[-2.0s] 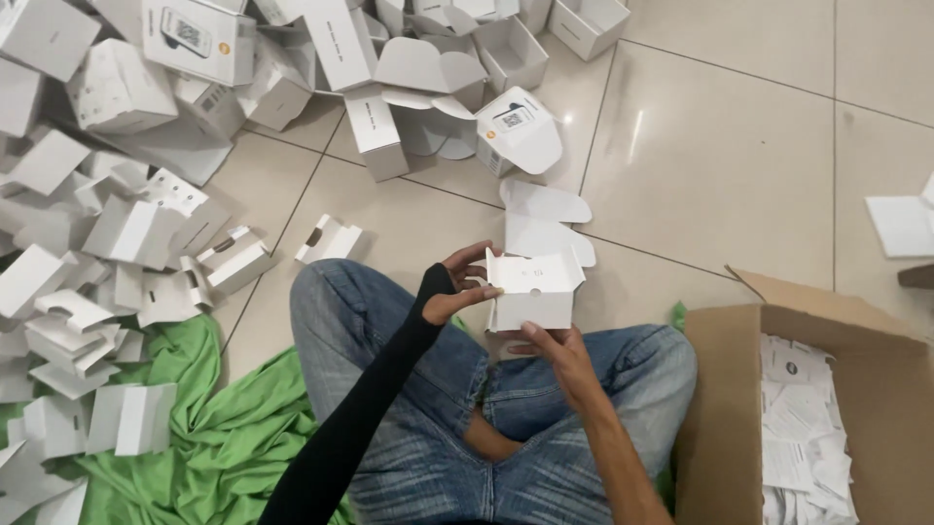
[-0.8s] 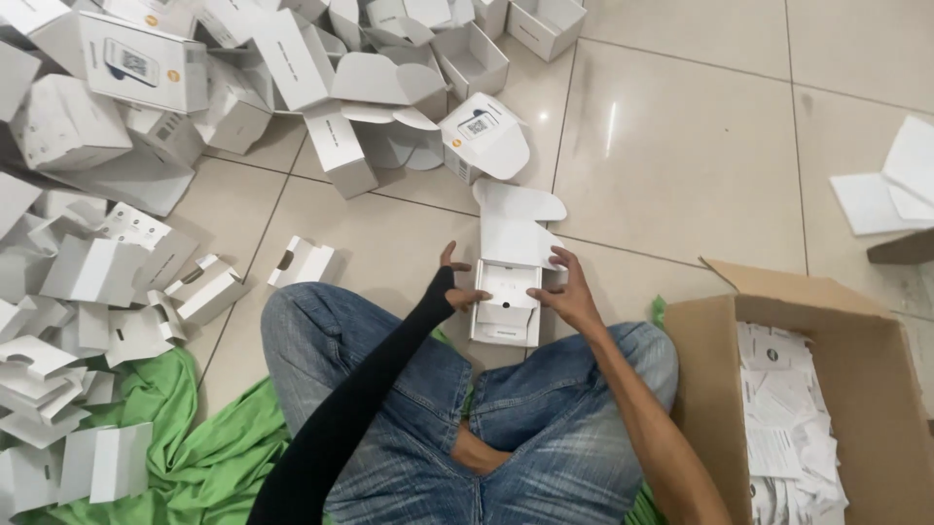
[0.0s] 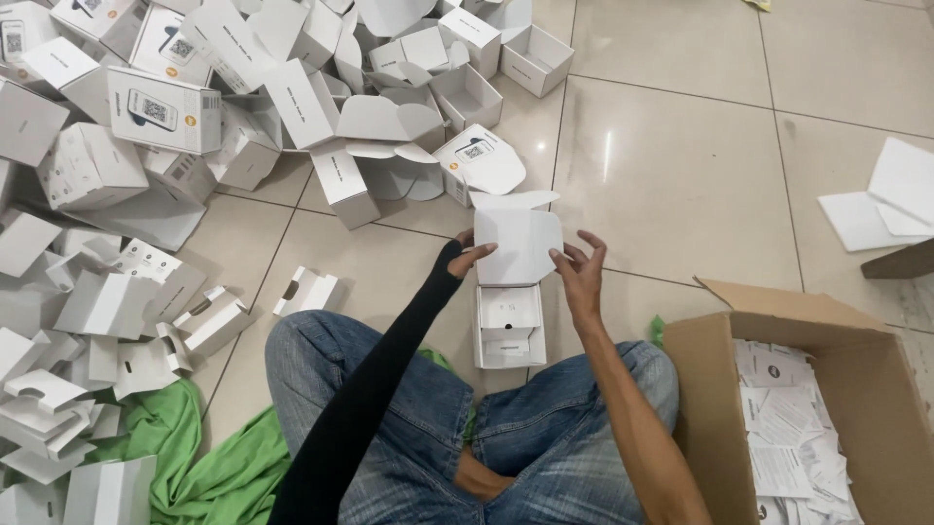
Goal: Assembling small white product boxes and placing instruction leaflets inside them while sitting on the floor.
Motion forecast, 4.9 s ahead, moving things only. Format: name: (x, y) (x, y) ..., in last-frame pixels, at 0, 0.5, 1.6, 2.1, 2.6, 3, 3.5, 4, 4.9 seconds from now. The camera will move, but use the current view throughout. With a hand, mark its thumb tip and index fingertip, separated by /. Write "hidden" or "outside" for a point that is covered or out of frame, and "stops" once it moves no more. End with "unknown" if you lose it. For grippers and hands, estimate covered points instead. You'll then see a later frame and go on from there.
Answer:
white folded cardboard insert with holes: (509, 311) (503, 329) hidden hidden hidden hidden hidden hidden hidden
white product box: (511, 309) (504, 324) (507, 327) (499, 310) (501, 320) (502, 312) (518, 284) (515, 320) hidden
left hand: (492, 247)/(479, 232) (482, 308)/(478, 263) (456, 295)/(456, 282) (473, 336)/(467, 300) (484, 358)/(467, 332) (479, 351)/(456, 317) (503, 286)/(487, 258) (494, 366)/(473, 304) (487, 324)/(483, 268)
right hand: (549, 252)/(575, 235) (530, 304)/(546, 271) (570, 290)/(555, 288) (528, 338)/(539, 311) (527, 347)/(541, 319) (518, 352)/(535, 329) (541, 294)/(555, 269) (542, 327)/(549, 321) (564, 297)/(565, 280)

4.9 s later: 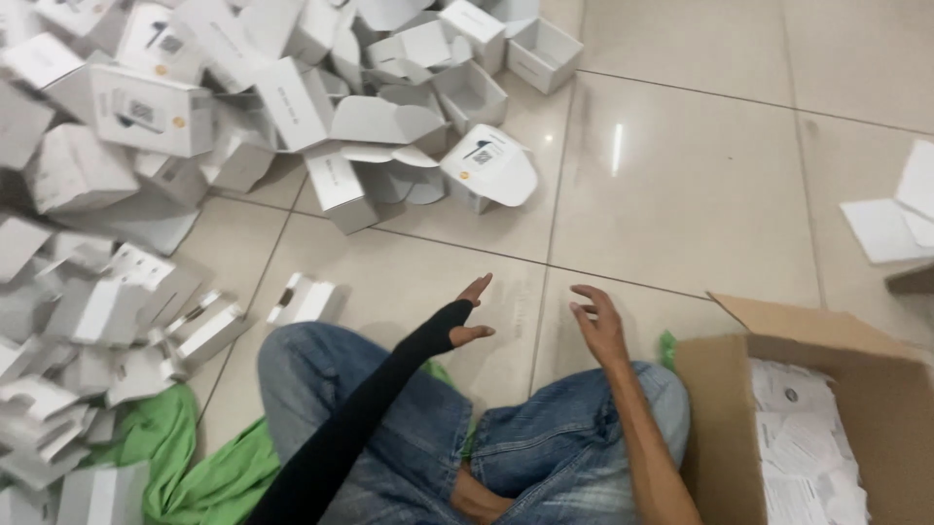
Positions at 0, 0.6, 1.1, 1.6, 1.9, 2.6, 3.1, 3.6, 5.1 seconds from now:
white product box: (341, 190) (305, 181) (423, 279) (479, 346) stops
bunch of instruction leaflets: hidden hidden hidden hidden hidden (813, 416) (794, 373) (816, 391) (553, 359)
left hand: (493, 332)/(489, 273) (307, 203)/(282, 198) (381, 279)/(376, 233) (464, 309)/(434, 263) (604, 333)/(605, 279) (774, 364)/(740, 382) (789, 356)/(777, 356) (817, 377)/(803, 352) (555, 349)/(541, 304)
right hand: (573, 304)/(575, 286) (322, 214)/(347, 183) (406, 330)/(405, 307) (508, 428)/(501, 386) (783, 455)/(788, 429) (813, 449)/(818, 421) (729, 426)/(739, 412) (790, 458)/(807, 444) (615, 385)/(646, 335)

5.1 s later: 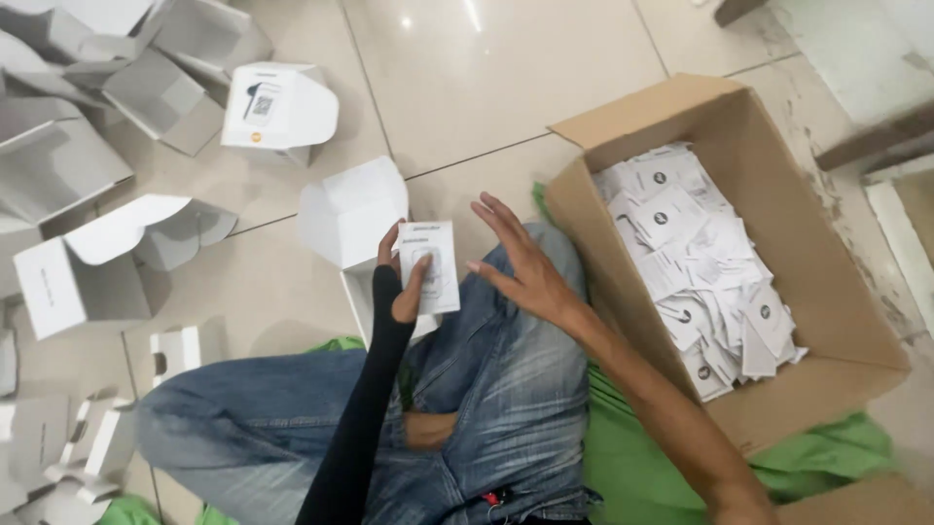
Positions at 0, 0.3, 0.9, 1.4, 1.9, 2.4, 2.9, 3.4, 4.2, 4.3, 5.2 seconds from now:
bunch of instruction leaflets: (429, 267) (406, 303) (376, 321) (376, 321) (376, 321) (376, 321) (376, 321) (376, 321) hidden hidden hidden
white notched cardboard divider: outside outside outside outside outside (220, 432) (357, 297) (366, 293) hidden hidden (329, 327)
white folded cardboard insert with holes: hidden hidden outside outside outside outside outside outside outside outside (217, 479)
left hand: (422, 258)/(389, 223) (406, 295)/(391, 268) (60, 497)/outside outside outside (174, 435)/(181, 406) (323, 307)/(319, 288) (345, 290)/(342, 283) outside outside outside/(125, 522)
right hand: (472, 267)/(476, 204) (406, 302)/(397, 259) (118, 423)/(65, 398) outside outside (188, 445)/(130, 429) (372, 286)/(353, 268) (375, 281)/(368, 278) outside outside (262, 463)/(208, 410)

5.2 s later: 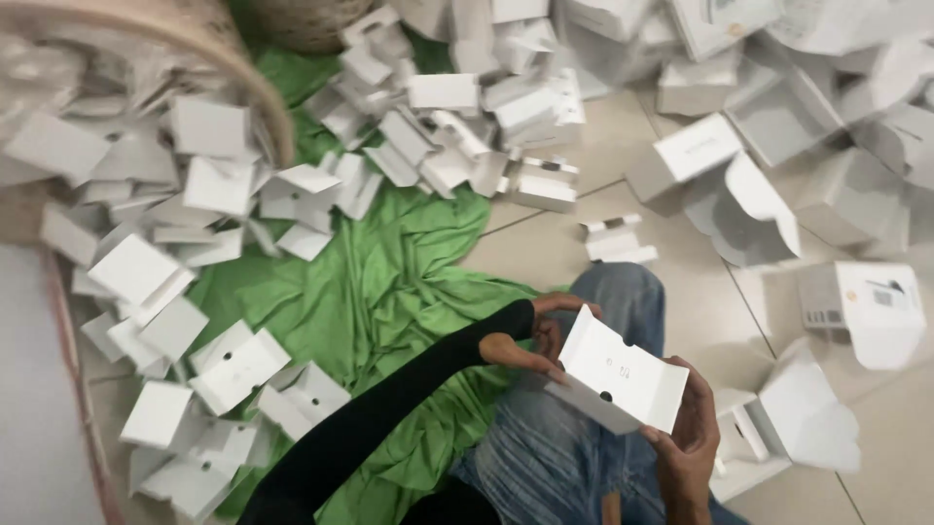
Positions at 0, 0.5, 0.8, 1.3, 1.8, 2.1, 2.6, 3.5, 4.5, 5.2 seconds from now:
white product box: (754, 440) (754, 440) (754, 440) (754, 440) (754, 440) (754, 440) (728, 444) (813, 473) (750, 445) (761, 438)
white folded cardboard insert with holes: (619, 376) (806, 470) (760, 442) (760, 450) (754, 443) (733, 435) (736, 434) hidden hidden hidden
left hand: (553, 379)/(590, 308) (764, 442)/(823, 411) (733, 417)/(772, 389) (730, 427)/(771, 397) (718, 424)/(767, 396) (717, 416)/(728, 360) (711, 423)/(744, 386) (812, 449)/(825, 399) (745, 375)/(729, 360) (681, 428)/(698, 390)
right hand: (637, 419)/(679, 361) outside/(865, 496) (760, 483)/(811, 458) (764, 494)/(812, 463) (753, 481)/(810, 452) (753, 463)/(805, 457) (736, 451)/(789, 442) (829, 486)/(866, 472) (831, 502)/(818, 477) (746, 490)/(766, 478)

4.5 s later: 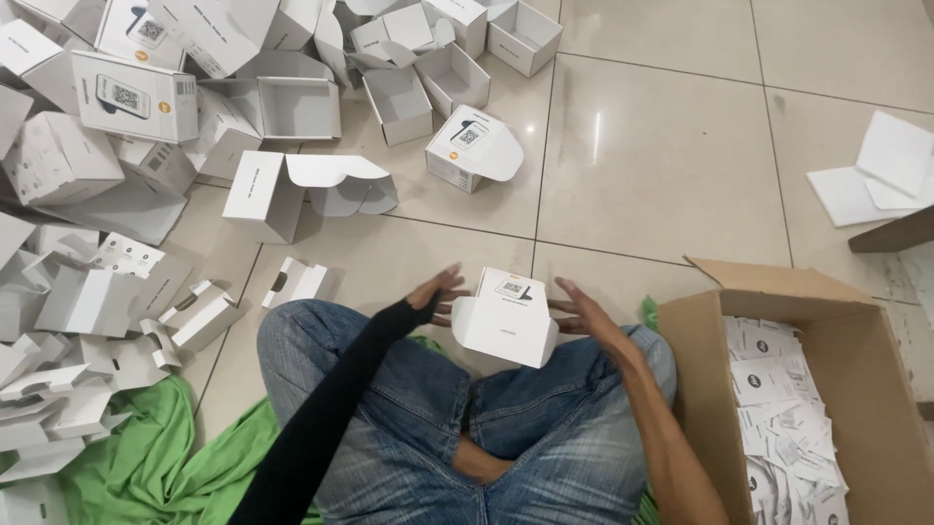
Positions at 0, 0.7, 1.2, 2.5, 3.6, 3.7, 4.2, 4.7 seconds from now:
white product box: (506, 315) (498, 309) (503, 291) (604, 137) hidden hidden hidden hidden
white product box: (264, 195) (264, 195) (264, 195) (264, 195) (244, 194) (257, 187) (379, 237) (484, 319)
left hand: (457, 282)/(456, 275) (472, 355)/(459, 318) (479, 317)/(464, 297) (600, 260)/(576, 205) (268, 209)/(203, 179) (258, 207)/(204, 174) (351, 254)/(336, 215) (462, 345)/(438, 304)
right hand: (562, 294)/(559, 279) (525, 348)/(534, 321) (540, 319)/(545, 296) (590, 304)/(622, 252) (353, 252)/(354, 219) (306, 252)/(310, 218) (392, 239)/(413, 217) (508, 335)/(522, 296)

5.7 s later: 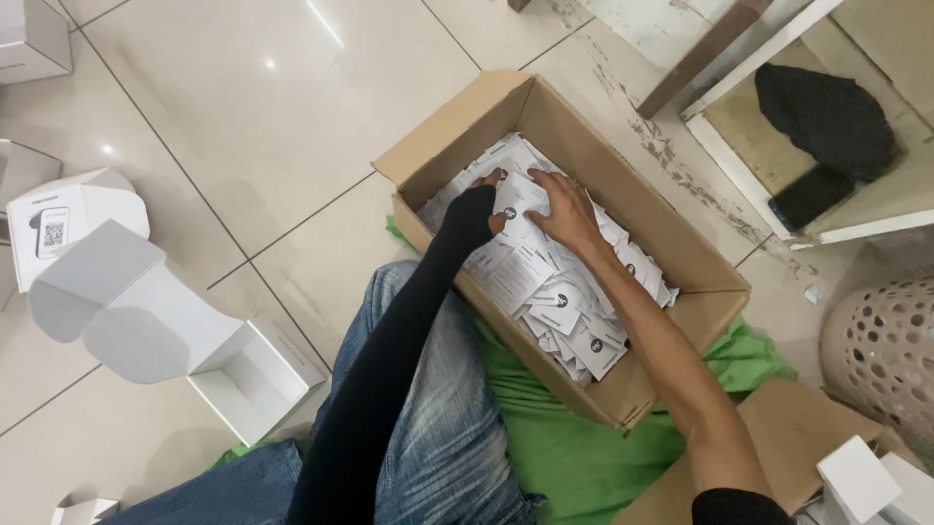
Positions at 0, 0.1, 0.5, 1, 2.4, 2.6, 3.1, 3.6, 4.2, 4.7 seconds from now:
bunch of instruction leaflets: (517, 204) (512, 199) (510, 198) (502, 169) (247, 403) stops
white notched cardboard divider: (88, 512) (88, 512) (88, 512) (88, 512) (88, 512) (88, 512) outside outside (230, 370) (245, 359)
left hand: (502, 214)/(498, 170) (503, 214)/(493, 166) (492, 187)/(483, 178) (493, 173)/(466, 136) (82, 500)/(21, 482) outside outside outside (204, 391)/(188, 375) (220, 372)/(213, 366)
right hand: (527, 215)/(531, 172) (532, 200)/(528, 173) (530, 221)/(530, 184) (533, 205)/(524, 192) (102, 468)/(74, 463) outside/(29, 507) outside (85, 443)/(71, 436) (227, 364)/(203, 351) (245, 366)/(224, 362)

